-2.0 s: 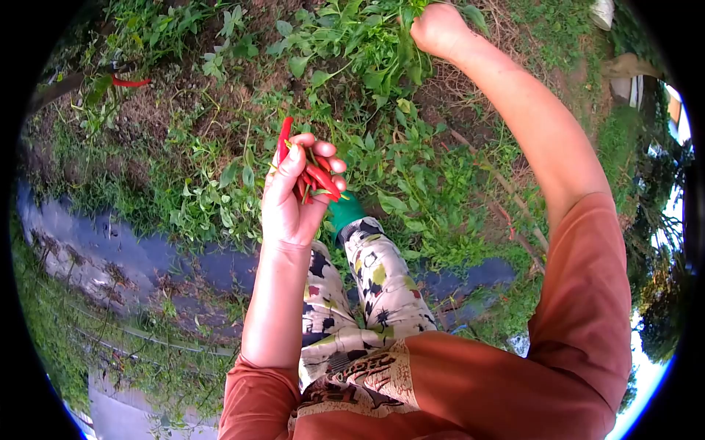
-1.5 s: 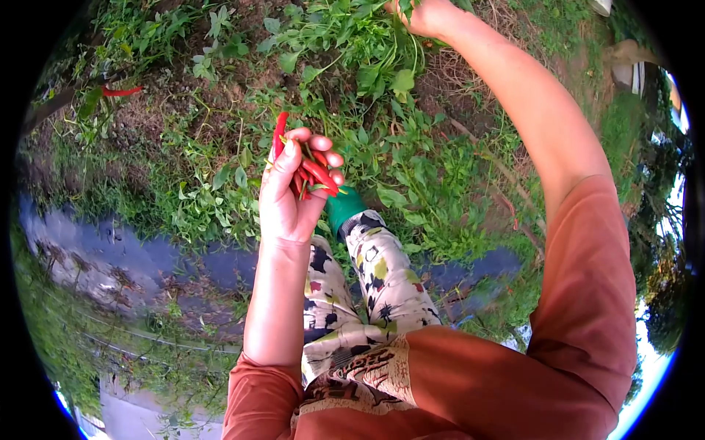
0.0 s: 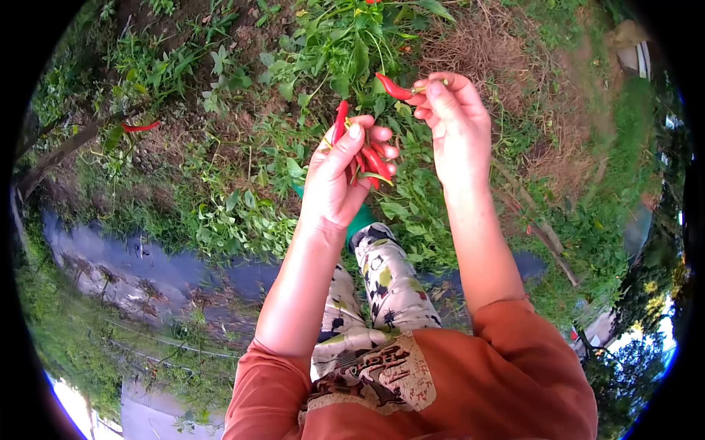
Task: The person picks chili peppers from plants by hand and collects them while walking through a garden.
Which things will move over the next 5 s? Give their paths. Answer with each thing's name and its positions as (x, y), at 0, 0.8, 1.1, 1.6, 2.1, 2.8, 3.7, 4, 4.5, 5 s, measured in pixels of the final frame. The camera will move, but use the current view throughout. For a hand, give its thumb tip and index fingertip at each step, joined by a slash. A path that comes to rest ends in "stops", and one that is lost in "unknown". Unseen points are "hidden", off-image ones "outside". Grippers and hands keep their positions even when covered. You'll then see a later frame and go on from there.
bunch of red chili peppers: (362, 154) (358, 110) (359, 82) (343, 34) (336, 57) (288, 124) (250, 183) (241, 219) (255, 247) (270, 246)
plump red chili pepper: (394, 89) (368, 119) (370, 88) (353, 39) (348, 60) hidden hidden hidden hidden hidden
slender red chili pepper: (371, 2) (371, 2) (371, 2) (371, 2) (371, 2) (374, 9) hidden hidden (370, 14) (402, 11)
left hand: (352, 129)/(368, 121) (341, 91)/(350, 83) (346, 55)/(354, 51) (348, 3)/(347, 5) (335, 27)/(337, 29) (277, 91)/(284, 91) (229, 154)/(237, 148) (217, 193)/(225, 187) (231, 228)/(241, 219) (248, 228)/(257, 221)
right hand: (434, 84)/(431, 77) outside outside (370, 18)/(364, 16) (376, 9)/(367, 16) (392, 6)/(381, 7) (357, 23)/(364, 22) (367, 18)/(367, 20) (371, 16)/(343, 21) (393, 10)/(377, 16)

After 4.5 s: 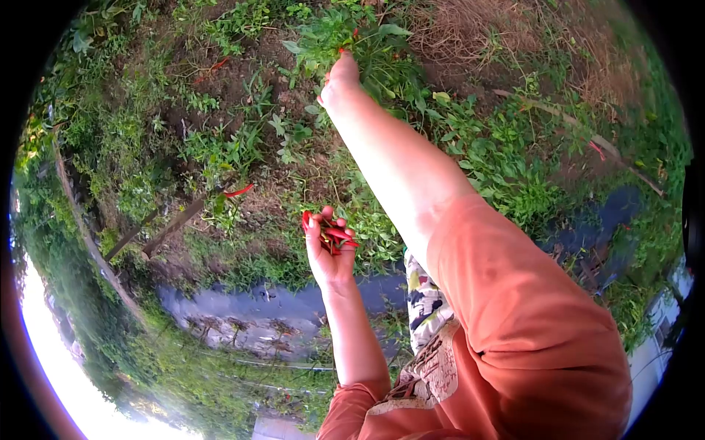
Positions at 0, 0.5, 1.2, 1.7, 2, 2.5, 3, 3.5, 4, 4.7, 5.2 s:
bunch of red chili peppers: (331, 233) (341, 230) (351, 222) (352, 224) (353, 225) (351, 220) (341, 185) (350, 143) (337, 164) (326, 179) (315, 195)
slender red chili pepper: (342, 51) (355, 38) (350, 37) (339, 48) (341, 54) (345, 66) (351, 82) (359, 150) (341, 167) (324, 185) (312, 202)
left hand: (310, 223)/(316, 217) (321, 220)/(327, 215) (330, 210)/(337, 205) unknown
right hand: (345, 50)/(334, 63) (354, 38)/(348, 49) (350, 40)/(346, 43) (340, 39)/(340, 45) (334, 46)/(336, 54) (333, 57)/(336, 51) (359, 72)/(357, 69) (354, 110)/(346, 107) (352, 21)/(356, 21) (334, 42)/(333, 28) (333, 71)/(327, 50)

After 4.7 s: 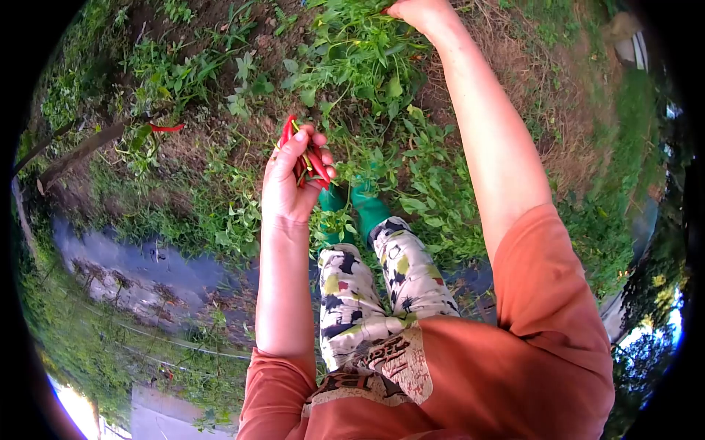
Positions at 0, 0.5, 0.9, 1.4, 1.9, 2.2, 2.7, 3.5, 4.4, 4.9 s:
bunch of red chili peppers: (307, 156) (285, 170) (269, 186) (289, 187) (304, 186) (289, 201) (297, 207) (291, 225) (297, 235) (321, 223)
slender red chili pepper: (318, 166) (296, 178) (279, 193) hidden hidden hidden hidden hidden hidden hidden
small red chili pepper: (414, 7) (414, 7) (414, 7) (405, 14) (376, 22) (421, 17) hidden hidden hidden hidden
left hand: (299, 135)/(309, 129) (273, 150)/(283, 144) (254, 168)/(265, 160) (275, 167)/(286, 159) (292, 166)/(303, 161) (276, 183)/(285, 178) (282, 189)/(294, 183) (273, 209)/(285, 202) (282, 220)/(291, 215) (308, 207)/(315, 202)
right hand: (390, 11)/outside (378, 38)/(388, 14) (387, 24)/(379, 23) (426, 15)/(413, 16) (379, 29)/(378, 29) (400, 17)/(405, 11) (416, 26)/(414, 27) (377, 26)/(374, 34) (373, 28)/(373, 27) (377, 32)/(380, 28)

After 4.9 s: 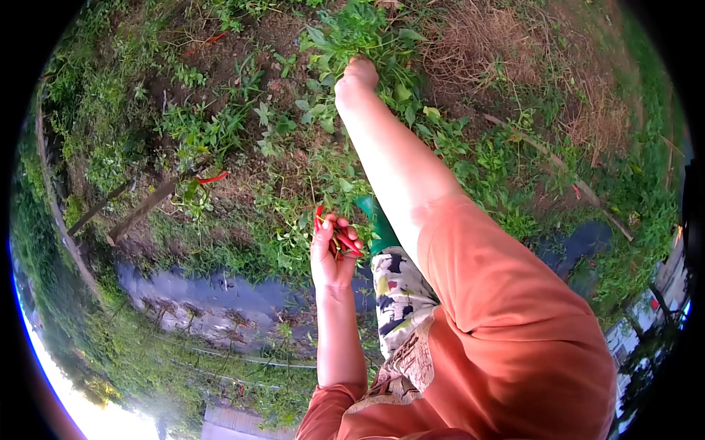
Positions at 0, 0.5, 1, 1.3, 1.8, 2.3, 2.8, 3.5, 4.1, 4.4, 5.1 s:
bunch of red chili peppers: (338, 235) (359, 235) (366, 234) (369, 232) (370, 231) (374, 206) (411, 210) (195, 306) (192, 318) (189, 317) (177, 313)
small red chili pepper: hidden (347, 47) (330, 59) (335, 56) (345, 51) (379, 120) (418, 219) hidden hidden hidden hidden
left hand: (325, 225)/(331, 220) (342, 222)/(349, 216) (351, 220)/(357, 217) (354, 219)/(359, 215) (355, 219)/(361, 215) (361, 193)/(366, 188) (415, 197)/(419, 190) (194, 309)/(200, 304) (190, 320)/(193, 314) (187, 319)/(190, 313) (175, 315)/(178, 309)
right hand: (355, 59)/(357, 53) (348, 43)/(345, 46) (343, 50)/(342, 50) (353, 42)/(346, 51) (350, 42)/(346, 42) (378, 132)/(377, 128) (423, 186)/(423, 183) (185, 173)/(191, 173) (184, 180)/(189, 181) (187, 176)/(194, 178) (186, 181)/(184, 182)

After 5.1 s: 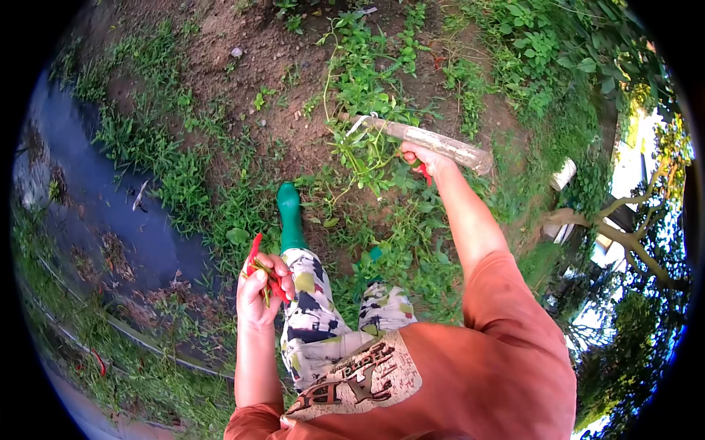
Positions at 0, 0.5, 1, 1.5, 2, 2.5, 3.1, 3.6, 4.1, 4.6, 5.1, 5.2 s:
bunch of red chili peppers: (266, 272) (284, 266) (403, 230) (421, 251) (374, 260) (514, 125) (466, 67) (480, 71) (471, 72) (457, 64) (480, 71) (485, 69)
long curved red chili pepper: (425, 173) (429, 162) (446, 217) (420, 245) (337, 256) (460, 127) (436, 82) (450, 86) (441, 91) (424, 83) (440, 93) (442, 92)
thin orange-red chili pepper: hidden hidden hidden hidden hidden (476, 67) (440, 50) (451, 83) (435, 52) (422, 53) (444, 62) (445, 65)
thin orange-green chili pepper: hidden hidden hidden hidden hidden hidden hidden hidden hidden (436, 44) (434, 58) (439, 59)
left hand: (260, 273)/(267, 264) (277, 267)/(285, 259) (415, 223)/(412, 221) (434, 259)/(427, 252) (383, 268)/(374, 259) (527, 140)/(503, 128) (479, 77)/(464, 77) (493, 82)/(480, 84) (485, 83)/(472, 85) (470, 73)/(458, 76) (496, 78)/(479, 86) (501, 77)/(481, 80)
right hand: (400, 147)/(407, 152) (405, 136)/(397, 137) (484, 185)/(471, 171) (460, 222)/(448, 199) (507, 220)/(505, 210) (484, 100)/(480, 97) (444, 60)/(446, 57) (448, 68)/(443, 67) (451, 68)/(456, 66) (442, 43)/(442, 42) (460, 46)/(457, 42) (458, 47)/(455, 43)

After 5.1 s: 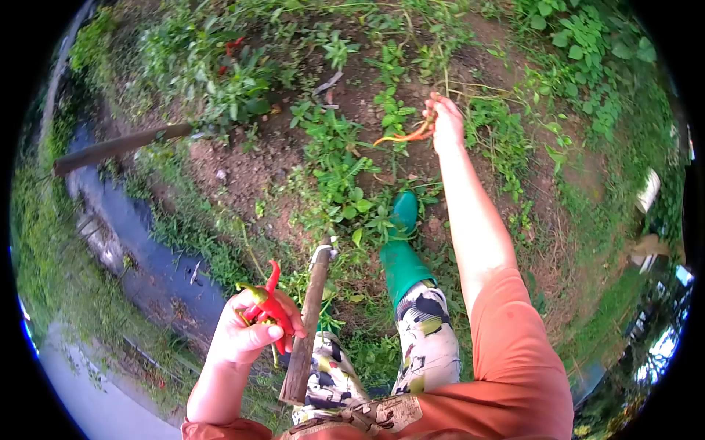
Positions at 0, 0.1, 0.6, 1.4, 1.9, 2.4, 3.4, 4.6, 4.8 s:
bunch of red chili peppers: (270, 310) (259, 320) (204, 352) (112, 324) (100, 295) (90, 245) (77, 180) (88, 164) (89, 163)
long curved red chili pepper: (274, 309) (263, 319) (206, 349) (116, 301) (99, 287) (90, 237) (80, 171) (92, 156) (93, 154)
thin orange-red chili pepper: (416, 137) (419, 142) (411, 169) hidden hidden hidden hidden hidden hidden
thin orange-green chili pepper: (400, 137) (409, 135) (396, 136) (178, 238) (100, 294) (89, 247) (75, 179) (86, 164) (87, 162)
short bright red chili pepper: hidden hidden hidden hidden hidden (234, 111) (216, 125) (225, 108) (231, 106)
left hand: (279, 329)/(290, 318) (267, 341)/(276, 320) (214, 375)/(227, 337) (107, 325)/(115, 311) (96, 301)/(106, 288) (86, 255)/(97, 242) (70, 185)/(84, 179) (81, 168)/(96, 165) (82, 167)/(97, 164)
right hand: (437, 101)/(432, 96) (433, 104)/(430, 99) (431, 109)/(425, 112) (86, 300)/(83, 284) (140, 202)/(147, 192) (233, 120)/(234, 116) (230, 108)/(223, 111) (241, 104)/(240, 102) (243, 104)/(249, 100)

